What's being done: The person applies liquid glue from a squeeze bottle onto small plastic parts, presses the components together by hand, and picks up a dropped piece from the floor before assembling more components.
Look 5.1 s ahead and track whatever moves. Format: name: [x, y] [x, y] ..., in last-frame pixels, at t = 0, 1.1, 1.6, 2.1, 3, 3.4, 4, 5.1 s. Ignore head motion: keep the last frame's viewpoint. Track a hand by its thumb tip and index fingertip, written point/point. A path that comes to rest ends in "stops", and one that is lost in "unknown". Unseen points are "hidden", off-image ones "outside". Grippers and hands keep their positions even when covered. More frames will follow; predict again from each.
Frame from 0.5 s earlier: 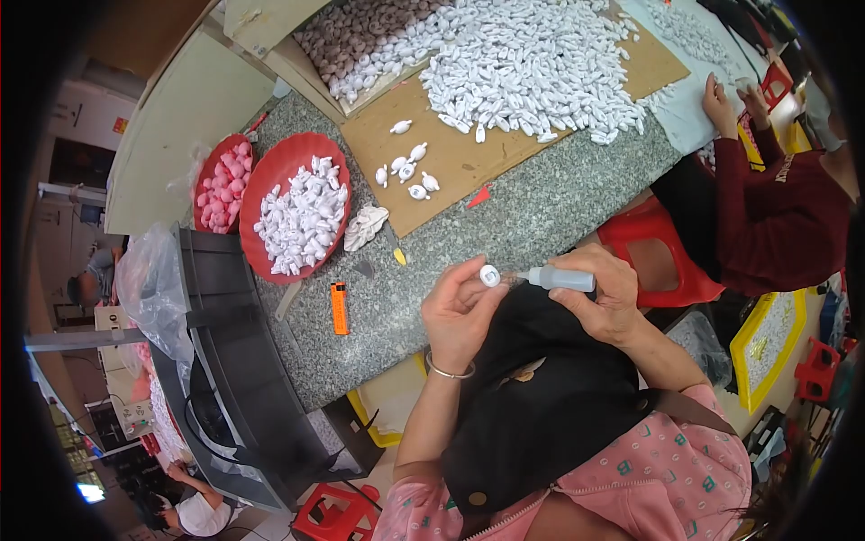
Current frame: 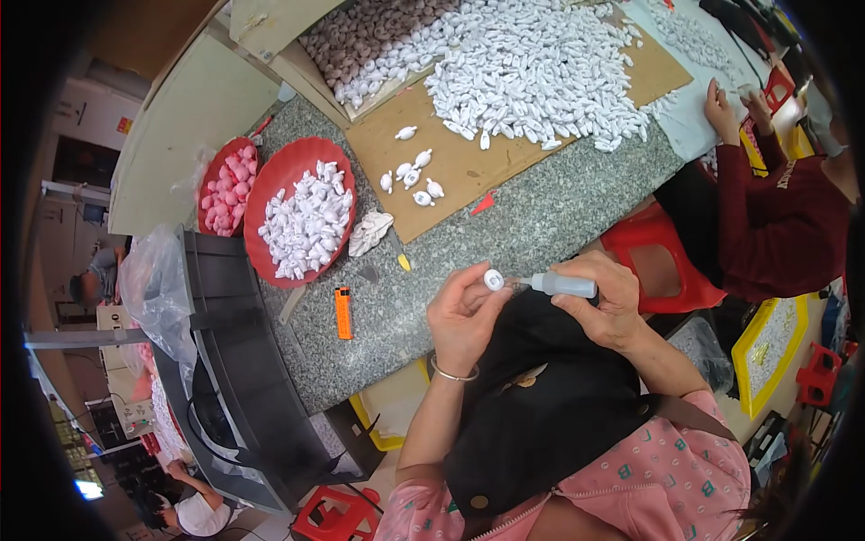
translucent glue squeeze bottle: [564, 285] [559, 285] [558, 283] [559, 279] [541, 217] stops
rounded white plastic body part: [493, 279] [492, 277] [490, 276] [488, 274] [457, 276] [458, 276] [466, 283] [484, 290]
small tapered white plastic part: hidden hidden hidden hidden hidden [549, 149] hidden [504, 293]
left hand: [502, 290]/[486, 263] [499, 289]/[486, 262] [496, 287]/[486, 261] [495, 284]/[484, 260] [469, 286]/[451, 259] [470, 288]/[452, 259] [479, 297]/[465, 270] [489, 299]/[478, 275]
right hand: [553, 298]/[560, 273] [549, 298]/[554, 277] [548, 295]/[553, 274] [550, 291]/[552, 272] [551, 219]/[547, 194] [552, 153]/[550, 143] [581, 159]/[575, 145] [515, 296]/[514, 284]

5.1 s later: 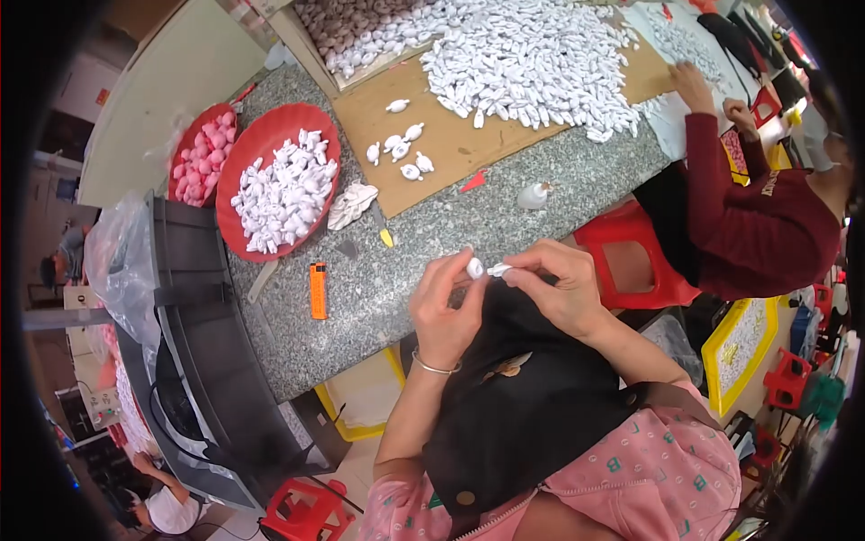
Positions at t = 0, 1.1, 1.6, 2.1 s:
rounded white plastic body part: [474, 268] [482, 291] [461, 293] [446, 293]
small tapered white plastic part: [499, 270] [498, 292] [476, 294] [460, 294]
left hand: [479, 279]/[469, 252] [482, 303]/[482, 286] [463, 306]/[461, 288] [447, 304]/[445, 289]
right hand: [510, 274]/[510, 262] [502, 294]/[500, 292] [479, 297]/[480, 295] [465, 298]/[465, 296]

